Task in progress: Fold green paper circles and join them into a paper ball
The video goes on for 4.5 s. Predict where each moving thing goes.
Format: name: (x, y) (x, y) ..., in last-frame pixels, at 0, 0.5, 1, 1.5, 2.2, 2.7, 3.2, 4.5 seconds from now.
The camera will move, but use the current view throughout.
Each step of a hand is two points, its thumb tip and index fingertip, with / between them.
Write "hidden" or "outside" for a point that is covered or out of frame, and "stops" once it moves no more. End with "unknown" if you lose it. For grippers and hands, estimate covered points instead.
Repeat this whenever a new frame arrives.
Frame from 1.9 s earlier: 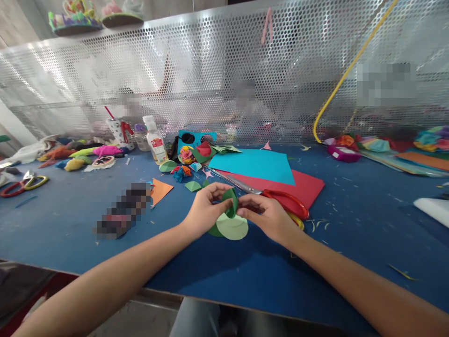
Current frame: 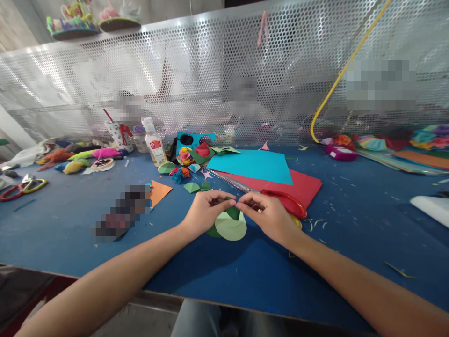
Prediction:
dark green folded paper circle: (234, 211) (234, 212) (235, 214) (235, 212) (235, 206) (236, 207) hidden (198, 183)
left hand: (236, 201)/(236, 200) (236, 202)/(236, 202) (238, 204)/(238, 204) (237, 202)/(239, 203) (237, 202)/(238, 200) (233, 199)/(235, 198) (206, 179)/(209, 171) (232, 226)/(237, 205)
right hand: (239, 203)/(238, 207) (239, 204)/(238, 209) (238, 208)/(239, 218) (237, 211)/(240, 221) (238, 202)/(236, 207) (239, 201)/(233, 200) (238, 205)/(232, 203) (234, 221)/(229, 210)

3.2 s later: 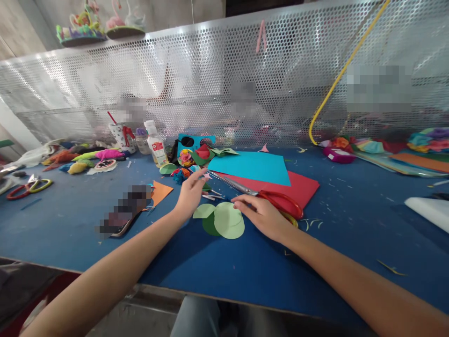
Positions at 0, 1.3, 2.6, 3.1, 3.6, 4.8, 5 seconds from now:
left hand: (207, 179)/(210, 172) (231, 224)/(236, 204) (231, 228)/(237, 208) (229, 227)/(236, 209) (231, 222)/(235, 212) (229, 231)/(235, 209) (230, 228)/(237, 208)
right hand: (237, 203)/(232, 203) (233, 220)/(228, 210) (234, 219)/(230, 208) (234, 218)/(229, 211) (234, 219)/(229, 212) (233, 224)/(228, 211) (232, 223)/(228, 211)

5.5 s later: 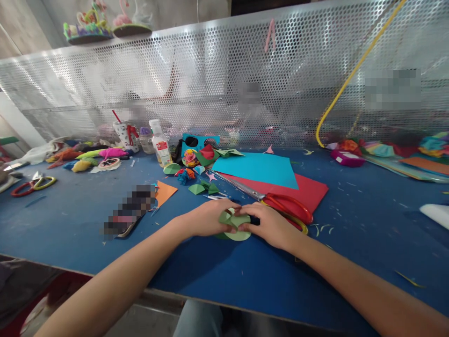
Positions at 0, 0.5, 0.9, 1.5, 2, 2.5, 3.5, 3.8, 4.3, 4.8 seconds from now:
light green paper circle: (234, 219) (236, 217) (235, 217) (234, 223) (232, 223) (226, 215) (233, 221) (231, 224) (237, 212) (239, 200)
left hand: (238, 232)/(245, 212) (239, 228)/(245, 213) (239, 227)/(244, 214) (237, 233)/(244, 219) (239, 243)/(236, 218) (224, 218)/(235, 212) (234, 204)/(228, 218) (237, 196)/(236, 211) (246, 207)/(246, 210) (245, 204)/(243, 210)
right hand: (239, 226)/(234, 214) (242, 222)/(235, 215) (243, 221)/(236, 215) (244, 219)/(237, 216) (237, 231)/(233, 212) (237, 236)/(231, 211) (232, 230)/(231, 220) (224, 238)/(231, 243) (243, 211)/(248, 225) (251, 196)/(257, 209)

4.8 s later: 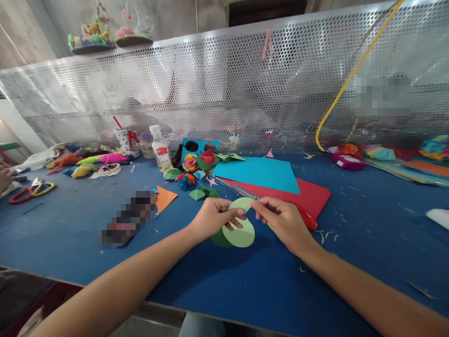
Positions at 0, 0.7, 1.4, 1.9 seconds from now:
light green paper circle: (241, 207) (248, 206) (235, 219) (237, 219)
left hand: (247, 211)/(244, 217) (242, 208)/(247, 213) (237, 221)/(238, 224) (237, 222)/(237, 224)
right hand: (253, 203)/(259, 216) (251, 205)/(248, 206) (243, 223)/(238, 222) (244, 222)/(242, 223)

